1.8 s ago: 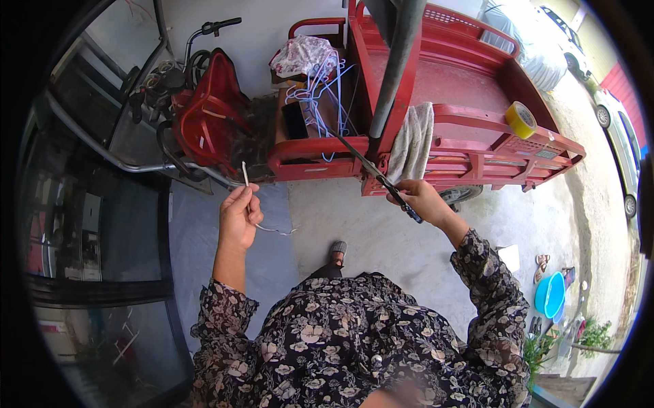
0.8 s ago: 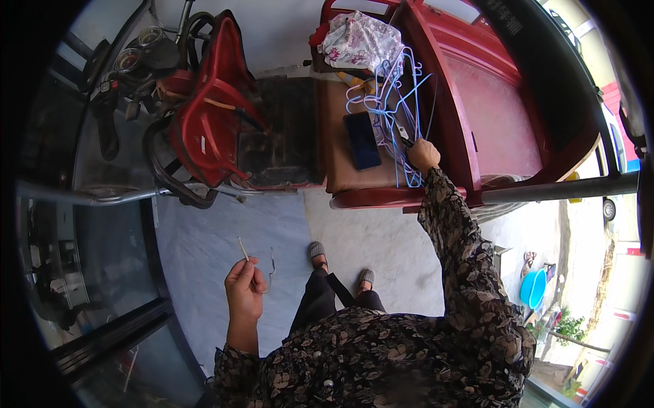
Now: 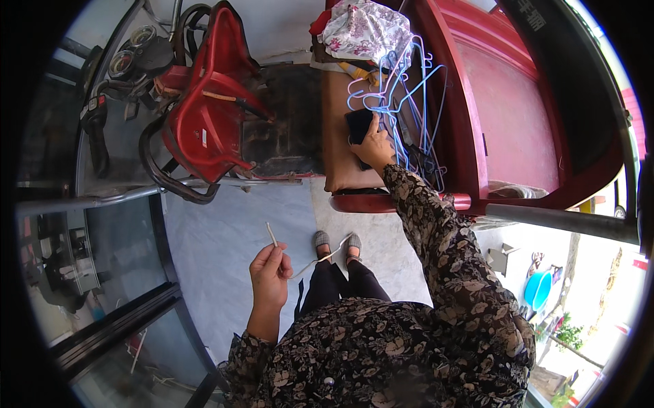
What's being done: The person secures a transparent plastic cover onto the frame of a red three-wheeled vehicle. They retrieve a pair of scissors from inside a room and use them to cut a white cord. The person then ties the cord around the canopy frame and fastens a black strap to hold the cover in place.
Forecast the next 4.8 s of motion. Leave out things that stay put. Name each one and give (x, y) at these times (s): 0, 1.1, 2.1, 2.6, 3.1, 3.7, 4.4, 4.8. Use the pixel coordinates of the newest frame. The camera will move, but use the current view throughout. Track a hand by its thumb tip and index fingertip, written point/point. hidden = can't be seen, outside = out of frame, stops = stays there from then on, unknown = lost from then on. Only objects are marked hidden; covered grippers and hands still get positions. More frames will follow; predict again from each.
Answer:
white cord: (291, 275) hidden hidden hidden hidden (293, 240) (306, 243) (250, 294)
smartphone: (361, 131) (348, 152) (315, 179) (317, 173) (316, 174) (371, 153) stops
left hand: (278, 248)/(285, 245) (329, 141)/(338, 147) (293, 159)/(308, 158) (283, 162)/(296, 157) (283, 163)/(299, 163) (269, 225)/(272, 219) (298, 252)/(308, 252) (238, 301)/(245, 292)
right hand: (354, 148)/(379, 115) (353, 144)/(351, 142) (336, 175)/(330, 162) (353, 158)/(332, 155) (346, 170)/(331, 164) (377, 147)/(376, 148) (316, 219)/(300, 205) (252, 284)/(255, 287)

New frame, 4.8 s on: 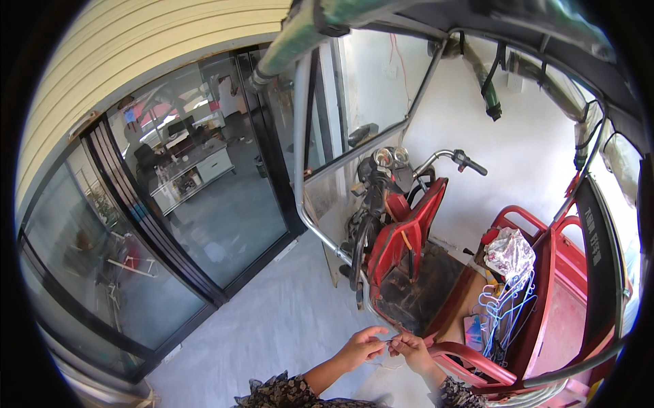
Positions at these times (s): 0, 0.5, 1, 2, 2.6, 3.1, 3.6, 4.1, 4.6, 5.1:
white cord: (388, 345) (298, 319) (326, 279) (273, 234) (297, 255) (299, 255) (291, 203) (291, 207) (290, 198) (289, 142)
rolled transparent plastic cover with black straps: (327, 20) (327, 20) (327, 20) (327, 20) (327, 20) (327, 20) (327, 20) (300, 53) (292, 47) (274, 56)
left hand: (383, 341)/(388, 341) (270, 331)/(273, 332) (274, 290)/(276, 293) (270, 231)/(273, 232) (291, 249)/(295, 250) (294, 242)/(299, 244) (256, 121)/(287, 108) (260, 77)/(278, 68) (266, 66)/(280, 57) (260, 76)/(283, 63)
right hand: (395, 341)/(390, 345) (357, 299)/(352, 304) (412, 261)/(407, 265) (356, 255)/(363, 250) (296, 254)/(301, 252) (304, 256)/(306, 257) (299, 191)/(301, 196) (298, 197)/(299, 201) (307, 174)/(308, 179) (308, 103)/(309, 109)

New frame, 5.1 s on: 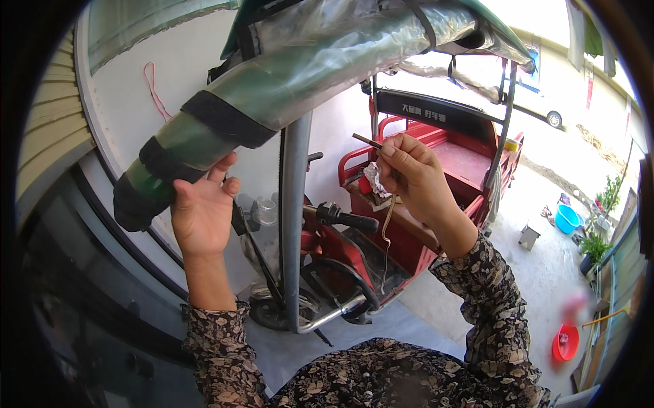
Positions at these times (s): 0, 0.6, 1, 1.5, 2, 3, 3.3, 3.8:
white cord: (389, 212) (310, 217) (321, 210) (243, 90) (230, 31) (356, 41) (359, 63) (361, 70)
rolled transparent plastic cover with black straps: (286, 87) (285, 104) (283, 102) (266, 104) stops
left hand: (173, 188)/(196, 138) (264, 150)/(274, 141) (266, 141)/(278, 138) (203, 84)/(209, 82) (193, 1)/(200, 2) outside outside outside
right hand: (385, 146)/(382, 155) (294, 135)/(294, 145) (292, 136)/(291, 146) (376, 129)/(377, 128) (426, 59)/(430, 62) outside (344, 27)/(352, 27) (347, 32)/(353, 32)

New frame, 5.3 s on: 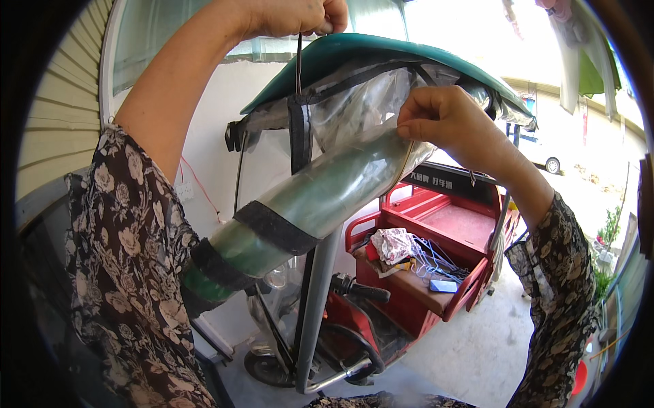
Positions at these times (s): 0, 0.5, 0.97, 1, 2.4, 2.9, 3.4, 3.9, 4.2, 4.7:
white cord: (407, 163) (409, 165) (294, 75) (293, 76) (403, 108) (398, 113) (395, 115) (399, 117) (398, 117) (403, 120)
left hand: (321, 37)/(329, 38) (330, 35)/(335, 39) (321, 25)/(328, 23) (320, 24)/(327, 22) (321, 34)/(319, 47) (314, 40)/(308, 48) (313, 38)/(308, 42) stops
right hand: (404, 132)/(408, 128) (402, 130)/(407, 129) (407, 130)/(407, 124) (407, 126)/(406, 121) (343, 17)/(351, 23) (343, 30)/(351, 35) (335, 31)/(346, 34) (334, 32)/(351, 33) (333, 36)/(347, 38) (334, 31)/(343, 36)

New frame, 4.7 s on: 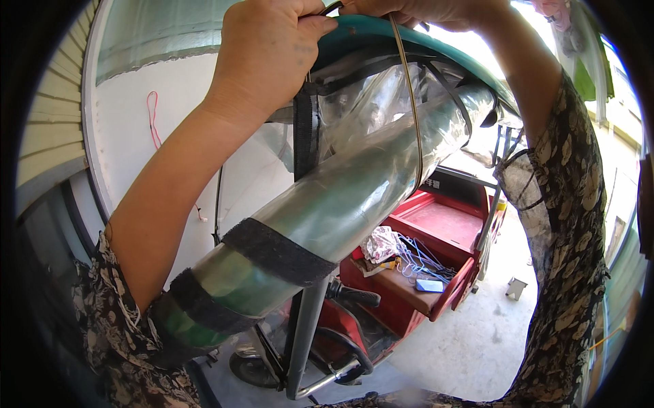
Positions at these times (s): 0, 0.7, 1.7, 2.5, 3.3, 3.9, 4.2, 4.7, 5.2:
white cord: (417, 128) (419, 127) (411, 160) (394, 161) (415, 191) (389, 212) (389, 199) (461, 201) (498, 207)
rolled transparent plastic cover with black straps: (327, 212) (327, 212) (327, 212) (327, 212) (327, 212) (317, 146) (337, 104) (350, 98) (369, 119)
left hand: (325, 23)/(314, 24) (326, 13)/(321, 23) (334, 16)/(327, 27) (342, 13)/(337, 27) (287, 389)/(260, 263) (140, 196)/(178, 125) (96, 143)/(172, 42) (122, 125)/(190, 32) (358, 176)/(408, 138)
right hand: (346, 20)/(356, 26) (352, 17)/(356, 29) (350, 45)/(361, 73) (342, 67)/(338, 91) (378, 86)/(390, 94) (383, 112)/(390, 124) (425, 212)/(441, 222) (544, 190)/(533, 217) (558, 144)/(551, 189)

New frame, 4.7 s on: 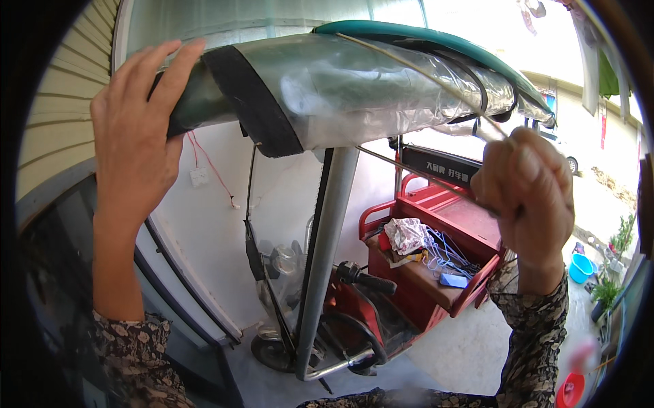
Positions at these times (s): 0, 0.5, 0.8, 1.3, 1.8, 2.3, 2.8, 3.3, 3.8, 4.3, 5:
white cord: (424, 175) (459, 180) (442, 191) (444, 117) (409, 58) (403, 67) (399, 71) (341, 118) (344, 106) (340, 106) (339, 94)
rolled transparent plastic cover with black straps: (337, 90) (354, 107) (350, 95) (332, 87) (341, 81) (347, 93) (354, 93) (326, 100) stops
left hand: (157, 121)/(200, 53) (335, 154)/(375, 120) (314, 114)/(340, 95) (352, 129)/(377, 113) (361, 68)/(364, 62) (355, 65)/(359, 63) (357, 53)/(354, 63) (344, 76)/(348, 71) (331, 69)/(345, 68) (335, 58)/(347, 57) (334, 44)/(335, 45)
right hand: (511, 162)/(514, 197) (527, 112)/(533, 166) (490, 168)/(505, 202) (545, 55)/(551, 105) (521, 107)/(494, 112) (492, 125)/(476, 122) (490, 106)/(470, 94) (365, 225)/(396, 198) (353, 75)/(340, 73) (351, 77)/(346, 85) (361, 93)/(373, 104)

